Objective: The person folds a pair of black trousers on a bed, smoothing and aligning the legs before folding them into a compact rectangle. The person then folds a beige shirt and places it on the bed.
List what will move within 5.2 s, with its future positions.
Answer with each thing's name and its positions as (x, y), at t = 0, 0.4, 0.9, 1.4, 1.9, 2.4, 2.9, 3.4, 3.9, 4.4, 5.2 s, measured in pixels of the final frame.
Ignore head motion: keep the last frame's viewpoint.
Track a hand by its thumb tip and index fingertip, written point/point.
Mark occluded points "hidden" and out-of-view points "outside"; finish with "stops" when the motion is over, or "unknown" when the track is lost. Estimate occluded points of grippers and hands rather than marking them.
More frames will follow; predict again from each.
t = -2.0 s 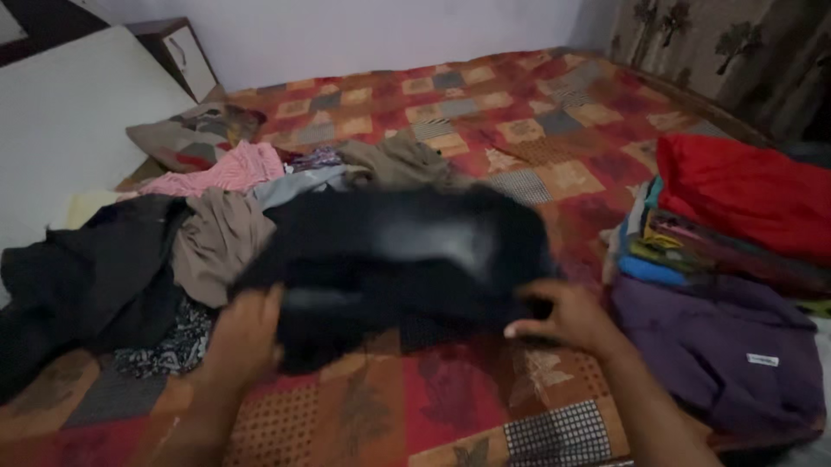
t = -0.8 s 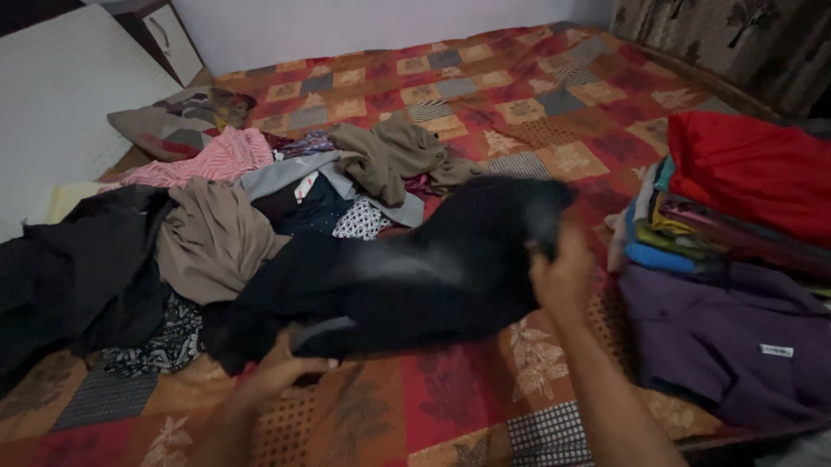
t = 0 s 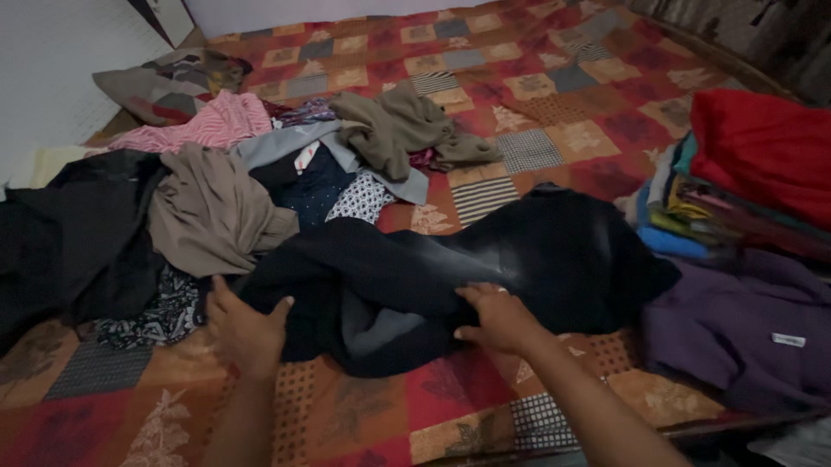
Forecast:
black faded jeans: (448, 283) (481, 272) (508, 290) (472, 268) (482, 289) (480, 283) (479, 277) (489, 278) (460, 288) (470, 283) (472, 283)
dark garment with small white logo: (230, 301) (230, 301) (230, 301) (230, 301) (230, 301) (228, 302) (140, 303) (153, 329) stops
left hand: (282, 302)/(230, 286) (473, 287)/(488, 269) (348, 328)/(307, 290) (301, 222)/(294, 193) (360, 276)/(364, 281) (272, 332)/(257, 324) (146, 295)/(81, 302) (361, 303)/(338, 247) (299, 269)/(276, 263) (430, 366)/(398, 301) (429, 412)/(395, 337)
right hand: (458, 339)/(459, 288) (474, 293)/(492, 261) (571, 239)/(653, 188) (490, 302)/(503, 255) (477, 338)/(466, 274) (472, 339)/(467, 277) (468, 342)/(463, 278) (471, 336)/(466, 274) (530, 270)/(534, 252) (442, 324)/(438, 309) (442, 297)/(435, 287)

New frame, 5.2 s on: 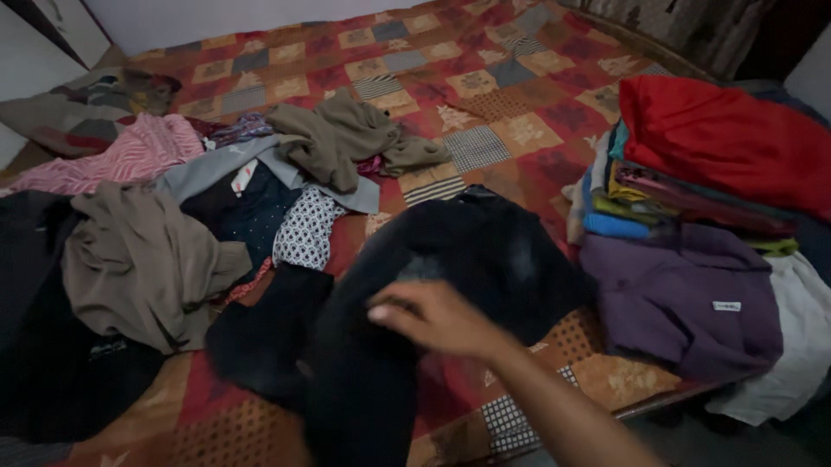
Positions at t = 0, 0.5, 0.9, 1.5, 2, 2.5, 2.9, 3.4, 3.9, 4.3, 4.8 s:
black faded jeans: (415, 292) (412, 318) (409, 320) (420, 345) (417, 305) (382, 303) (387, 308) (380, 314) stops
left hand: (390, 429)/(348, 356) (377, 377)/(336, 334) (362, 376)/(329, 340) (359, 391)/(341, 360) (241, 292)/(252, 268) (454, 329)/(445, 285) (460, 366)/(421, 301) (463, 367)/(423, 302) (460, 366)/(429, 300) (464, 367)/(433, 298) (467, 365)/(431, 299)
right hand: (375, 317)/(369, 306) (453, 267)/(423, 228) (405, 360)/(413, 341) (506, 300)/(557, 260) (500, 249)/(545, 199) (483, 315)/(498, 281) (459, 309)/(454, 315) (447, 307)/(454, 309) (442, 309)/(453, 306) (451, 304)/(463, 300) (477, 287)/(481, 283)

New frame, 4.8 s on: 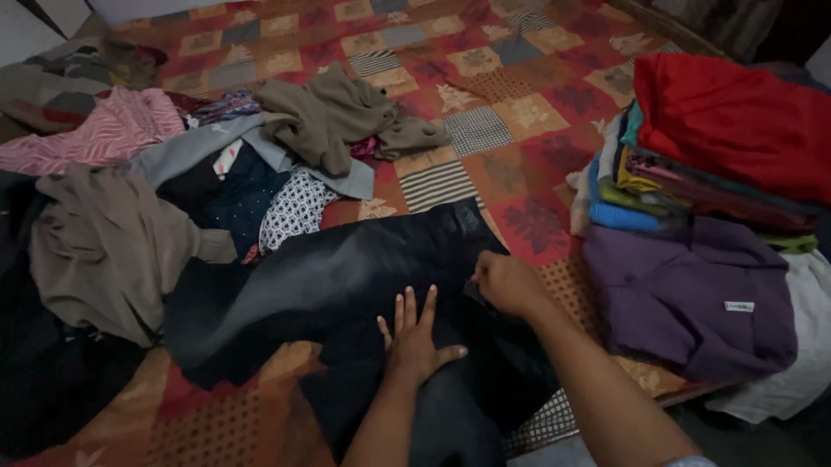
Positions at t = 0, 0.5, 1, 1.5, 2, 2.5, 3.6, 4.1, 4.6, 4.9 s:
black faded jeans: (377, 301) (379, 300) (380, 302) (377, 299) (394, 291) (401, 289) (397, 289) (396, 283) (400, 287) (417, 298)
left hand: (463, 357)/(429, 287) (466, 355)/(436, 289) (466, 356)/(436, 289) (464, 353)/(434, 287) (455, 313)/(444, 280) (434, 328)/(420, 295) (376, 322)/(380, 305) (369, 344)/(380, 314) (366, 342)/(378, 310) (410, 323)/(420, 303)
right hand: (477, 277)/(482, 273) (499, 280)/(486, 269) (513, 266)/(511, 261) (506, 282)/(530, 292) (528, 230)/(556, 195) (490, 315)/(503, 276) (484, 314)/(496, 276) (516, 269)/(557, 243) (547, 229)/(579, 183) (561, 252)/(589, 194)

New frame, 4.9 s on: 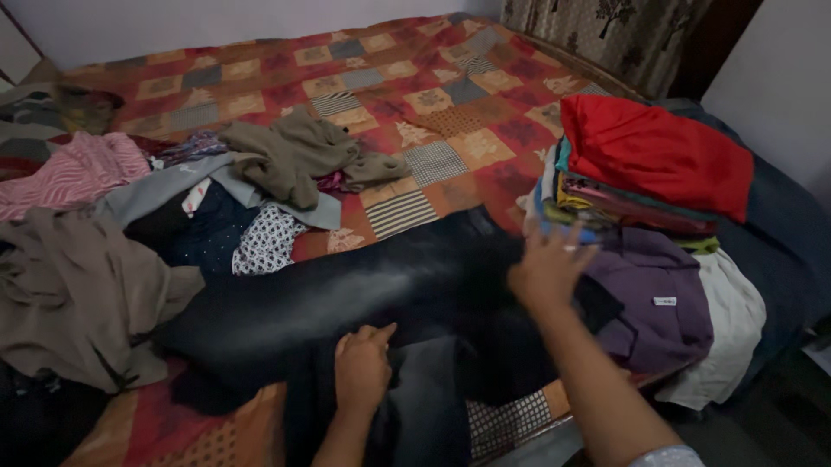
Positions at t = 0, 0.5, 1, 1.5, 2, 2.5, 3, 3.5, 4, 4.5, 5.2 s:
black faded jeans: (390, 318) (403, 322) (404, 321) (389, 320) (365, 342) (375, 332) (361, 331) (367, 336) (352, 346) (339, 348) (347, 334)
left hand: (385, 342)/(393, 323) (200, 333)/(195, 326) (212, 364)/(204, 380) (17, 341)/(32, 316) (26, 390)/outside (145, 389)/(123, 359) (237, 393)/(239, 373) (283, 426)/(298, 375) (134, 387)/(103, 387) (368, 373)/(338, 340) (395, 443)/(390, 404)
right hand: (516, 264)/(533, 211) (400, 339)/(418, 294) (402, 338)/(419, 293) (398, 333)/(416, 289) (340, 362)/(348, 318) (378, 378)/(369, 358) (371, 373)/(364, 334) (463, 314)/(445, 291) (509, 325)/(492, 301) (491, 410)/(471, 317) (477, 340)/(466, 323)

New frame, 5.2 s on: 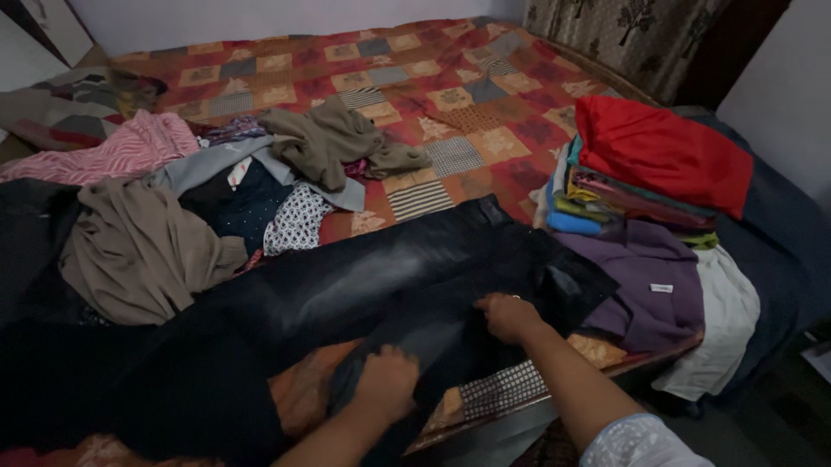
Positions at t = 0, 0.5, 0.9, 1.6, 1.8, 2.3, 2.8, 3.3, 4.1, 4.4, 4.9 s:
black faded jeans: (370, 305) (370, 285) (377, 294) (363, 284) (374, 307) (382, 284) (365, 301) (418, 287) (387, 296) (378, 314) (378, 314)
left hand: (411, 401)/(408, 368) (366, 276)/(360, 285) (462, 374)/(461, 296) (358, 285)/(353, 272) (384, 347)/(392, 331) (339, 239)/(316, 215) (350, 343)/(305, 302) (376, 273)/(348, 213) (388, 327)/(388, 300) (390, 246)/(392, 229) (386, 255)/(374, 228)
right hand: (488, 320)/(478, 305) (499, 305)/(489, 263) (539, 257)/(537, 254) (569, 281)/(555, 262) (589, 264)/(583, 258) (552, 207)/(565, 180) (510, 259)/(520, 270) (600, 256)/(608, 273) (474, 289)/(481, 251) (477, 246)/(479, 208) (468, 232)/(460, 194)

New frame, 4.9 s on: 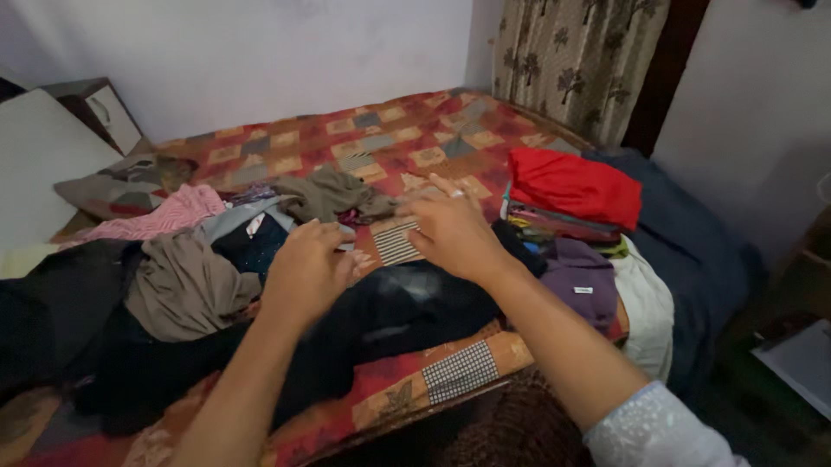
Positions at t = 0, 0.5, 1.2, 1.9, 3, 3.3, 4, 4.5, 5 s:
black faded jeans: (344, 324) (344, 324) (373, 324) (364, 329) (379, 331) (390, 318) (387, 330) (389, 334) (394, 311)
left hand: (356, 257)/(349, 241) (411, 295)/(409, 299) (416, 350)/(408, 363) (451, 360)/(441, 385) (428, 353)/(430, 362) (430, 342)/(420, 359) (408, 341)/(401, 353) (264, 391)/(237, 365) (260, 355)/(255, 367)
right hand: (409, 240)/(403, 216) (457, 252)/(463, 237) (530, 277)/(564, 257) (530, 296)/(543, 289) (541, 283)/(587, 260) (551, 262)/(560, 235) (426, 328)/(444, 301) (402, 362)/(384, 302) (441, 265)/(452, 232)

